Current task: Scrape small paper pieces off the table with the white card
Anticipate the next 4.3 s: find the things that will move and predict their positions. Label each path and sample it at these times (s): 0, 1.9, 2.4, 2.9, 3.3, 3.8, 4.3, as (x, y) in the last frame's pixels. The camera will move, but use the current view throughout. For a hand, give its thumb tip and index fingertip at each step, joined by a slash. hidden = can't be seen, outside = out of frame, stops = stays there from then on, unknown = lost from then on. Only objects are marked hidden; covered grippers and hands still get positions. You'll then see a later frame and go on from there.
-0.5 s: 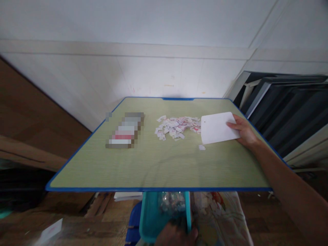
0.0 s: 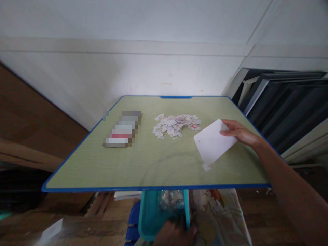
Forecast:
white plastic card: (214, 141) (219, 120) (217, 125) (218, 125) (216, 130) (219, 129) (218, 124)
small paper scrap: hidden (198, 144) (198, 144) (198, 144) (200, 148) (203, 154) (203, 154)
right hand: (221, 134)/(214, 127) (225, 120)/(225, 114) (223, 123)/(221, 117) (223, 125)/(221, 118) (223, 129)/(221, 122) (226, 128)/(222, 120) (227, 125)/(224, 117)

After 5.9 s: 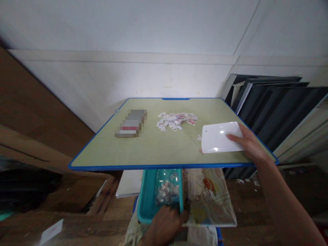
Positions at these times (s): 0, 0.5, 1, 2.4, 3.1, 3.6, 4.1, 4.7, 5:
white plastic card: (222, 137) (219, 138) hidden (218, 126) (227, 137) (226, 141) (227, 142) (227, 147) (230, 138)
small paper scrap: (199, 138) (199, 138) (199, 138) (199, 138) (202, 146) (203, 155) (202, 160) (206, 169) hidden
left hand: (184, 228)/(188, 211) (185, 227)/(185, 217) (183, 224)/(186, 215) (186, 229)/(186, 216) (186, 228)/(187, 215) (186, 229)/(187, 215) (184, 225)/(187, 214) (185, 226)/(188, 212) (186, 228)/(188, 211)

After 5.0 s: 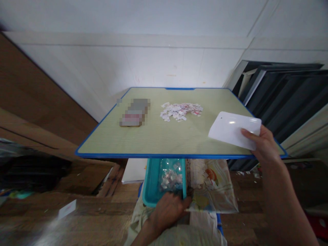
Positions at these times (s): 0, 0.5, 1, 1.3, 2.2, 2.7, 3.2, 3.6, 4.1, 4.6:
white plastic card: (236, 130) (223, 123) (187, 129) (181, 132) (173, 138) (173, 139) (207, 108) (220, 103) (216, 108) (216, 110)
right hand: (242, 131)/(243, 122) (225, 125)/(229, 120) (194, 131)/(195, 123) (187, 134)/(188, 126) (181, 139)/(179, 131) (182, 139)/(180, 133) (214, 109)/(214, 102) (225, 102)/(227, 98) (221, 108)/(222, 103) (221, 110)/(221, 104)

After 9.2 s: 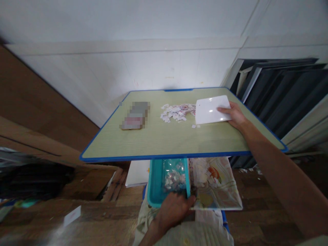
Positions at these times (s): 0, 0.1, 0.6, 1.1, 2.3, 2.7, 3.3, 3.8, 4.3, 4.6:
white plastic card: (213, 109) (213, 110) (213, 109) (212, 109) (205, 118) (207, 113) (208, 111) (210, 112) (211, 109) (211, 109)
small paper scrap: (194, 126) (194, 126) (194, 126) (194, 126) (191, 138) (191, 131) stops
right hand: (218, 110)/(217, 105) (218, 110)/(216, 105) (218, 111)/(217, 105) (218, 110)/(217, 105) (212, 118)/(207, 113) (213, 114)/(210, 108) (214, 113)/(212, 107) (215, 112)/(215, 107) stops

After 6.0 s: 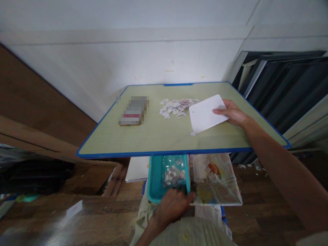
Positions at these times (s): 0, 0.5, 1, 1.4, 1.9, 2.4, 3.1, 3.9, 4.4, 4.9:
white plastic card: (208, 113) (209, 112) (207, 111) (209, 111) (208, 111) (216, 111) (214, 111) (212, 120) (214, 124) (218, 119)
small paper scrap: (193, 133) (191, 132) (191, 132) (191, 132) (191, 130) (200, 132) (202, 130) (208, 148) (209, 151) hidden
right hand: (214, 112)/(211, 107) (215, 112)/(212, 106) (214, 111)/(210, 105) (215, 111)/(212, 104) (214, 111)/(211, 105) (221, 110)/(219, 104) (220, 111)/(216, 105) (219, 119)/(211, 113) (221, 122)/(213, 116) (225, 117)/(218, 111)

